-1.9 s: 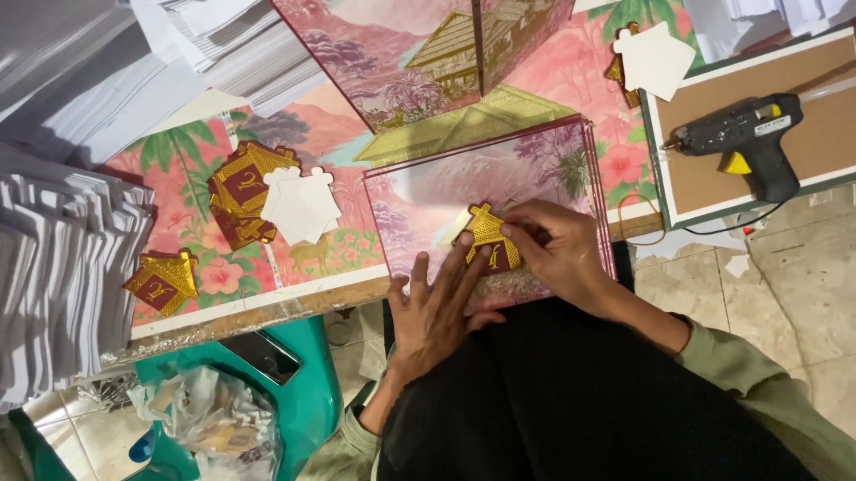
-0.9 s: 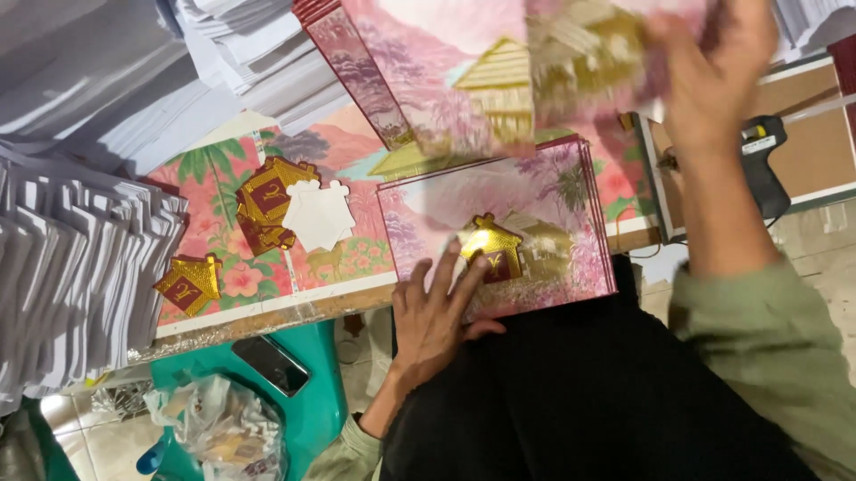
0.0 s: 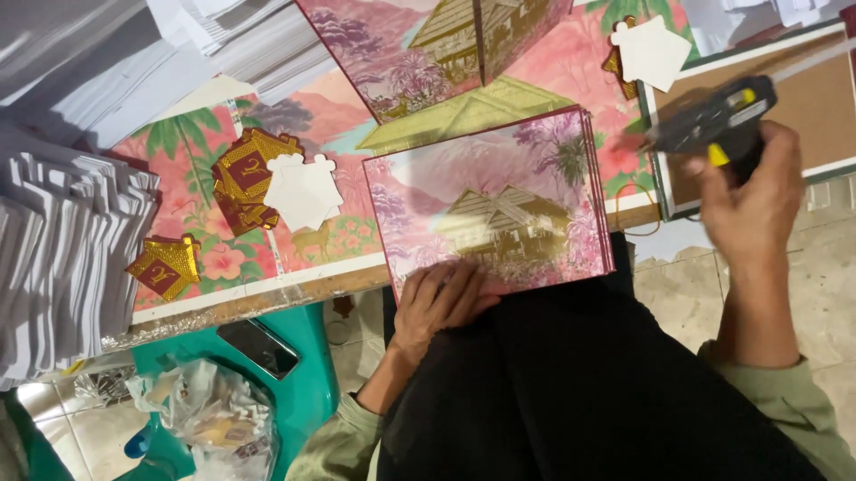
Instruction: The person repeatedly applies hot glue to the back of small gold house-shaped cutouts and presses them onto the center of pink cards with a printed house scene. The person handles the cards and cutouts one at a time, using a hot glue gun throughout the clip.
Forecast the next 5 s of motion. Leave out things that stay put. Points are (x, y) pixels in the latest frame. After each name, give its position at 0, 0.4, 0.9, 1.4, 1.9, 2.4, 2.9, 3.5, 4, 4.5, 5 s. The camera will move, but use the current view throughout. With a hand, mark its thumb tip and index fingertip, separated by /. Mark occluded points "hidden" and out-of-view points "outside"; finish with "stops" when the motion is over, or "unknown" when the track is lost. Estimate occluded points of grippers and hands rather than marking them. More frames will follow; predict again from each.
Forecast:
black hot glue gun: (722, 120) (503, 199) (512, 175) (515, 149) (759, 122) stops
pink card with house scene: (439, 47) (439, 47) (439, 47) (439, 47) (439, 47) (439, 47) (439, 47) (439, 47) (439, 47) outside (495, 197)
gold house-shaped cutout: hidden hidden hidden hidden (300, 183) (354, 201) (516, 213) (484, 225) (487, 225) (495, 230) hidden
left hand: (498, 295)/(485, 268) (490, 295)/(475, 277) (488, 295)/(474, 277) (467, 287)/(456, 271) (324, 210)/(297, 205) (350, 227)/(351, 217) (466, 270)/(431, 217) (499, 314)/(493, 244) (504, 317)/(487, 239) (450, 289)/(388, 209) (501, 310)/(482, 255)
right hand: (695, 162)/(746, 136) (519, 213)/(529, 179) (543, 195)/(545, 157) (536, 167)/(550, 131) (731, 145)/(809, 121) (576, 190)/(594, 148) (539, 197)/(537, 175) (498, 211)/(493, 207) (528, 53)/outside outside (675, 170)/(728, 137)

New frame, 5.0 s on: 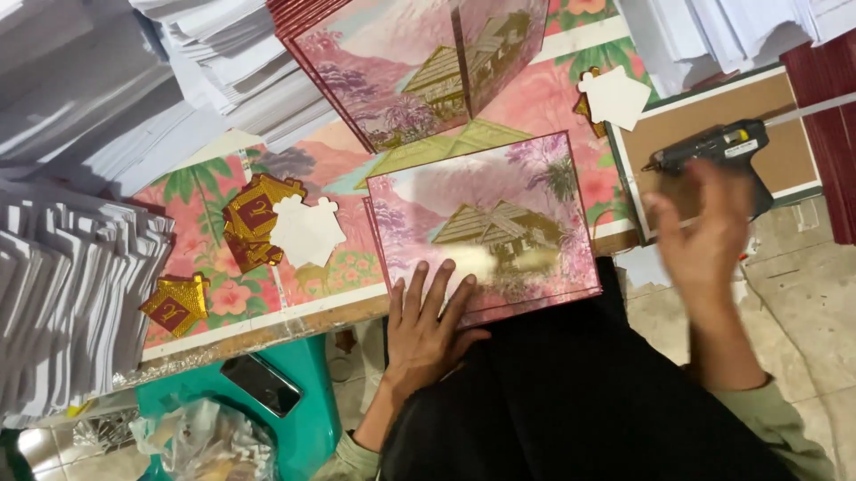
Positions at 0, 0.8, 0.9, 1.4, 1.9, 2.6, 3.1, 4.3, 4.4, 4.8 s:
black hot glue gun: (720, 152) (501, 207) (494, 204) (507, 181) (545, 149) (697, 163) (706, 162) stops
gold house-shaped cutout: hidden hidden hidden hidden hidden (301, 222) (501, 237) (481, 254) stops
left hand: (492, 330)/(472, 278) (483, 317)/(471, 280) (482, 317)/(471, 279) (483, 317)/(471, 278) (394, 265)/(379, 242) (310, 242)/(310, 236) (473, 255)/(472, 245) (505, 331)/(489, 261) stops
right hand: (644, 195)/(687, 165) (517, 222)/(525, 185) (513, 213)/(519, 179) (528, 195)/(532, 161) (558, 169)/(576, 139) (672, 181)/(745, 137) (518, 228)/(522, 199) (487, 242)/(483, 238) (492, 238)/(487, 238) (523, 143)/(526, 125)

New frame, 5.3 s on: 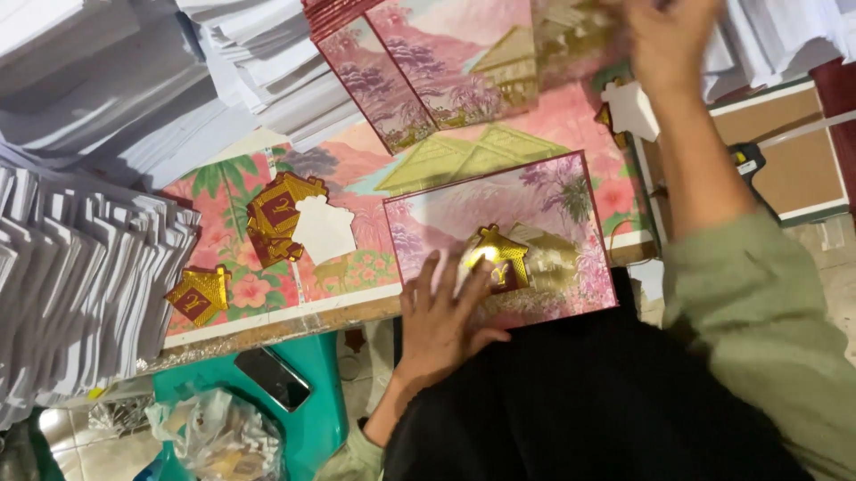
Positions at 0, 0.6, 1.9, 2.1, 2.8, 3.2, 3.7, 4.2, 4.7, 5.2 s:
black hot glue gun: (746, 163) (711, 171) (519, 225) (507, 219) (702, 157) (732, 166) stops
pink card with house scene: (469, 169) (489, 253) (489, 252) (489, 251) (494, 250) stops
gold house-shaped cutout: (324, 228) (324, 228) (324, 228) (324, 228) (324, 228) (320, 222) (317, 219) (320, 212) (273, 249) (539, 212)
left hand: (511, 335)/(482, 262) (435, 288)/(391, 245) (440, 280)/(393, 237) (440, 282)/(393, 237) (346, 226)/(309, 223) (362, 221)/(312, 235) (334, 231)/(326, 235) (321, 232)/(312, 236) (278, 242)/(273, 238) (452, 223)/(434, 182)

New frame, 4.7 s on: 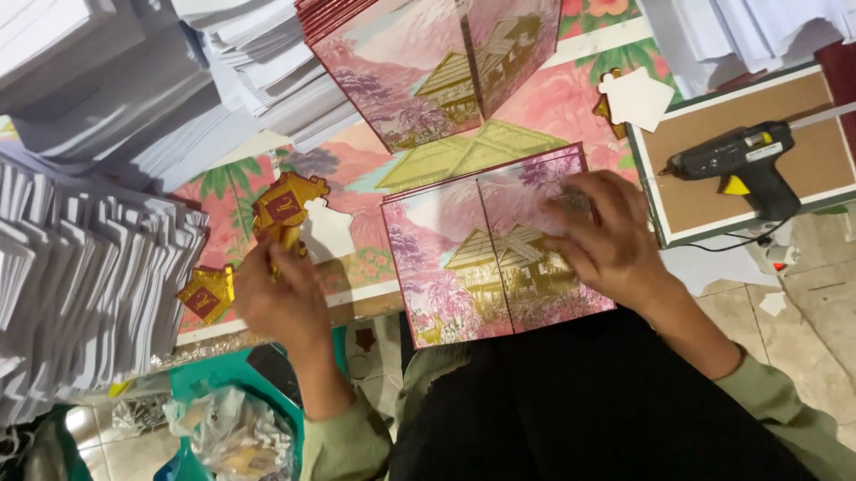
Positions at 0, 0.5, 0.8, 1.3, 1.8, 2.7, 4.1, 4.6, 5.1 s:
black hot glue gun: (742, 159) (742, 159) (742, 159) (742, 159) (742, 159) (742, 159) (742, 159) (737, 158) (520, 240)
pink card with house scene: (441, 67) (441, 67) (441, 67) (441, 67) (441, 67) (441, 67) (493, 161) (492, 254) (491, 253)
gold house-shaped cutout: (278, 251) (535, 211) (531, 191) (563, 219) (489, 260) (494, 265) hidden hidden hidden
left hand: (283, 244)/(278, 240) (449, 222)/(431, 182) (393, 219)/(424, 194) (428, 243)/(428, 215) (502, 330)/(486, 265) (517, 338)/(492, 267) (365, 268)/(359, 227) (415, 253)/(374, 228) (431, 256)/(375, 223)
right hand: (544, 232)/(549, 201) (552, 203)/(551, 193) (557, 186)/(558, 169) (581, 208)/(586, 191) (499, 247)/(493, 237) (517, 69)/(569, 13) (643, 97)/(647, 97) (719, 189)/(773, 165) (539, 253)/(550, 218)

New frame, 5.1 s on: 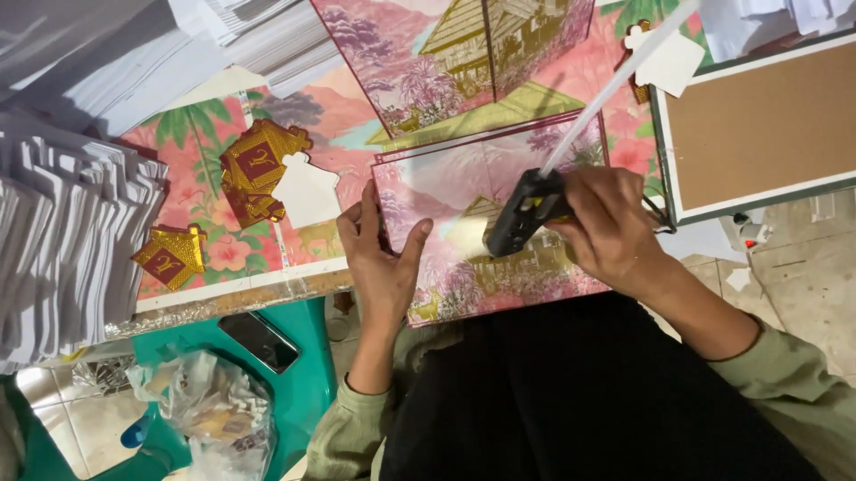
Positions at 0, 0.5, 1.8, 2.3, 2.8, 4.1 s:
black hot glue gun: (530, 210) (528, 201) (770, 135) (777, 139) stops
gold house-shaped cutout: (306, 190) (306, 190) (313, 189) (377, 189) (345, 163) (503, 238)
left hand: (429, 223)/(368, 184) (427, 223)/(368, 185) (318, 200)/(303, 197) (336, 217)/(333, 208) (332, 174)/(325, 170) (514, 331)/(496, 247)
right hand: (549, 224)/(564, 186) (555, 209)/(562, 177) (734, 161)/(800, 132) (630, 174)/(633, 148) (596, 173)/(610, 144) (525, 236)/(523, 220)

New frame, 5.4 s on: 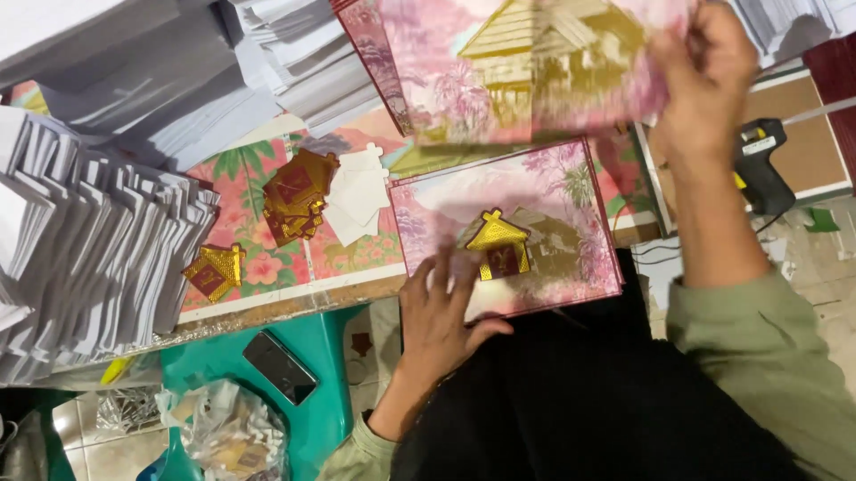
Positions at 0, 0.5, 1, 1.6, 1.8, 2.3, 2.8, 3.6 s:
black hot glue gun: (760, 154) (760, 154) (581, 216) (525, 222) (521, 206) (573, 173) (732, 146) (723, 162)
pink card with house scene: (532, 56) (510, 238) stops
gold house-shaped cutout: (358, 184) (358, 184) (358, 184) (358, 184) (358, 184) (358, 184) (362, 180) (545, 219)
left hand: (515, 334)/(479, 259) (514, 329)/(501, 288) (512, 327)/(500, 293) (507, 326)/(499, 292) (507, 325)/(499, 293) (442, 267)/(423, 250) (359, 199)/(346, 200) (510, 311)/(462, 242)
right hand: (643, 41)/(656, 23) (693, 180)/(742, 155) (595, 229)/(617, 197) (549, 224)/(555, 196) (549, 214)/(548, 185) (577, 193)/(605, 161) (707, 169)/(769, 141) (571, 214)/(563, 200)

